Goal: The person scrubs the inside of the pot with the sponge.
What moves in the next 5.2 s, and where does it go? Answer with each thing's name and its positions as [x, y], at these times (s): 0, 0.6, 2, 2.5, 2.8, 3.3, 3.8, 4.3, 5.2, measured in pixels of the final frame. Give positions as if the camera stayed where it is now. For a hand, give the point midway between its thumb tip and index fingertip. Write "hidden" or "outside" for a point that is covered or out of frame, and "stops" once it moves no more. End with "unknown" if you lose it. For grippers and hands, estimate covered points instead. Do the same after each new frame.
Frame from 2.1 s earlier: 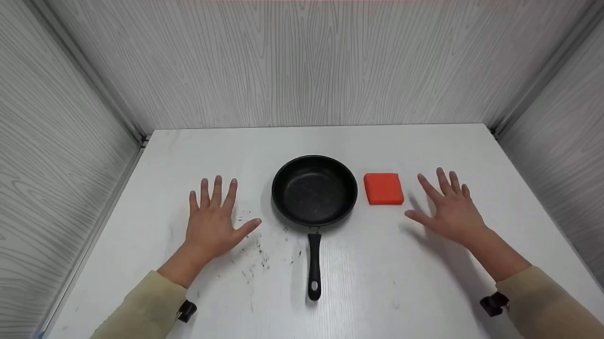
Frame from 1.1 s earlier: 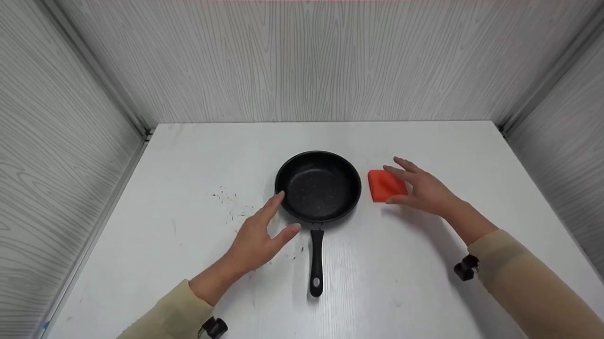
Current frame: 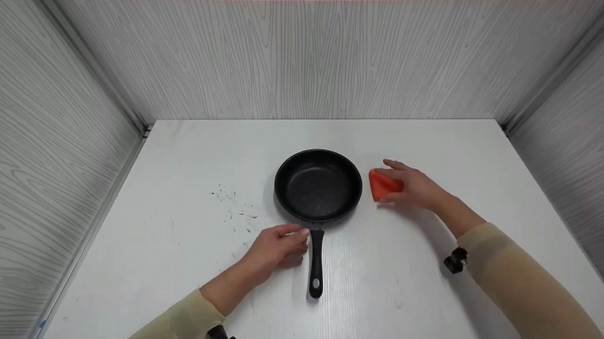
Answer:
orange sponge: [387, 185] [386, 185] [384, 181] [364, 177] [348, 186] [336, 194] [330, 203] [328, 207] [319, 208]
left hand: [303, 226] [318, 229] [322, 228] stops
right hand: [374, 182] [373, 183] [373, 177] [353, 178] [338, 187] [326, 194] [320, 205] [319, 206] [310, 208]

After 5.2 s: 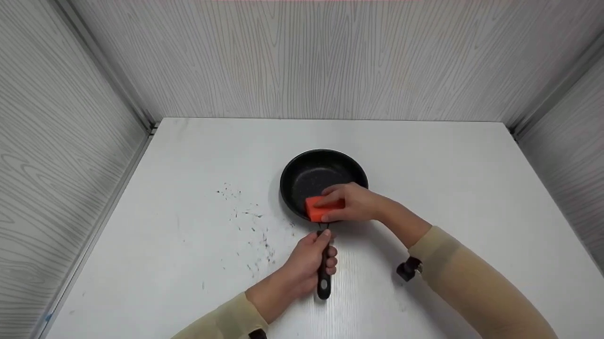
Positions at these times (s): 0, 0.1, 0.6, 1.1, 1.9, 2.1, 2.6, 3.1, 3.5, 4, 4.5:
orange sponge: [325, 208] [323, 208] [318, 207] [315, 206] [307, 201] [305, 198] [303, 195] [301, 191] stops
right hand: [315, 208] [314, 208] [308, 206] [304, 205] [297, 200] [295, 198] [293, 194] [291, 190] stops

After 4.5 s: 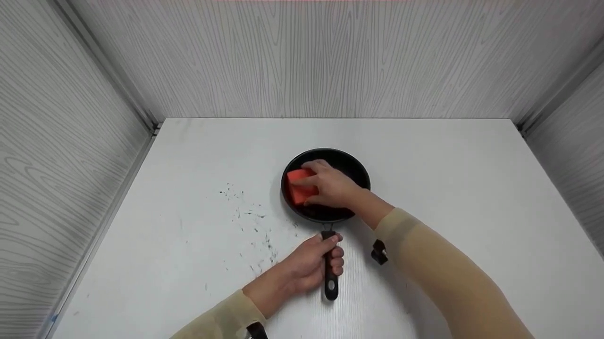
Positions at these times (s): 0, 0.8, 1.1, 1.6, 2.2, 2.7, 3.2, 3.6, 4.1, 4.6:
orange sponge: [304, 186] [309, 177] [315, 173] [317, 170] [324, 168] [335, 162] [341, 163] [345, 165] [348, 167] [352, 170]
right hand: [293, 188] [299, 179] [304, 174] [306, 172] [313, 170] [323, 164] [329, 165] [332, 168] [338, 170] [342, 172]

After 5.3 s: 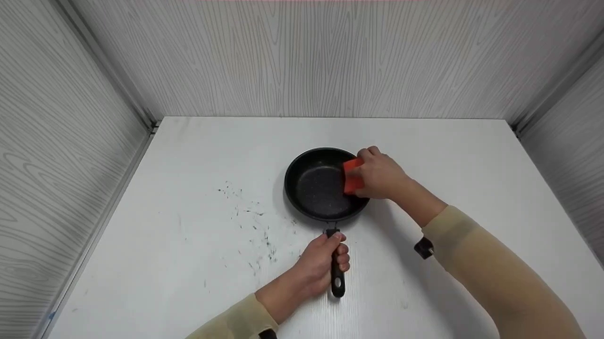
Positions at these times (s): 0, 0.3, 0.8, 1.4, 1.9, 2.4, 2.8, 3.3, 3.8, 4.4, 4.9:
orange sponge: [356, 177] [358, 180] [359, 185] [358, 194] [357, 199] [356, 201] [354, 202] [346, 204] [339, 204] [328, 204] [318, 204]
right hand: [346, 180] [349, 184] [352, 188] [350, 194] [346, 198] [344, 199] [342, 200] [337, 203] [329, 203] [317, 204] [307, 202]

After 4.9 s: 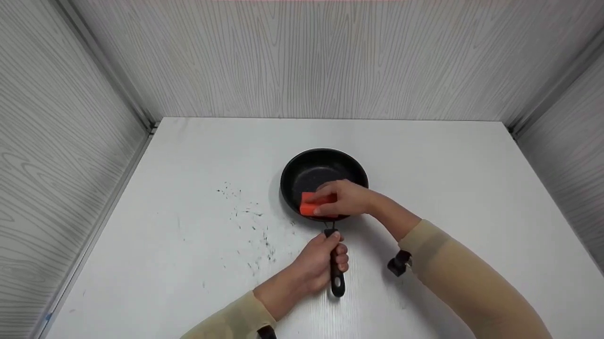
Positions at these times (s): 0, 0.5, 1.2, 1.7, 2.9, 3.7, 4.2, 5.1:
orange sponge: [317, 204] [309, 201] [302, 192] [300, 190] [302, 183] [310, 176] [317, 173] [325, 173]
right hand: [306, 202] [297, 197] [289, 188] [288, 185] [291, 184] [299, 177] [306, 174] [313, 174]

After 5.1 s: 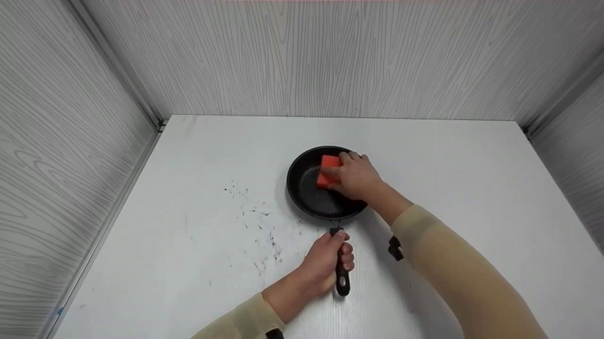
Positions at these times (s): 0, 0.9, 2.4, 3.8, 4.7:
orange sponge: [332, 172] [336, 174] [342, 179] [351, 187] [360, 193]
right hand: [320, 174] [328, 176] [336, 181] [346, 189] [358, 195]

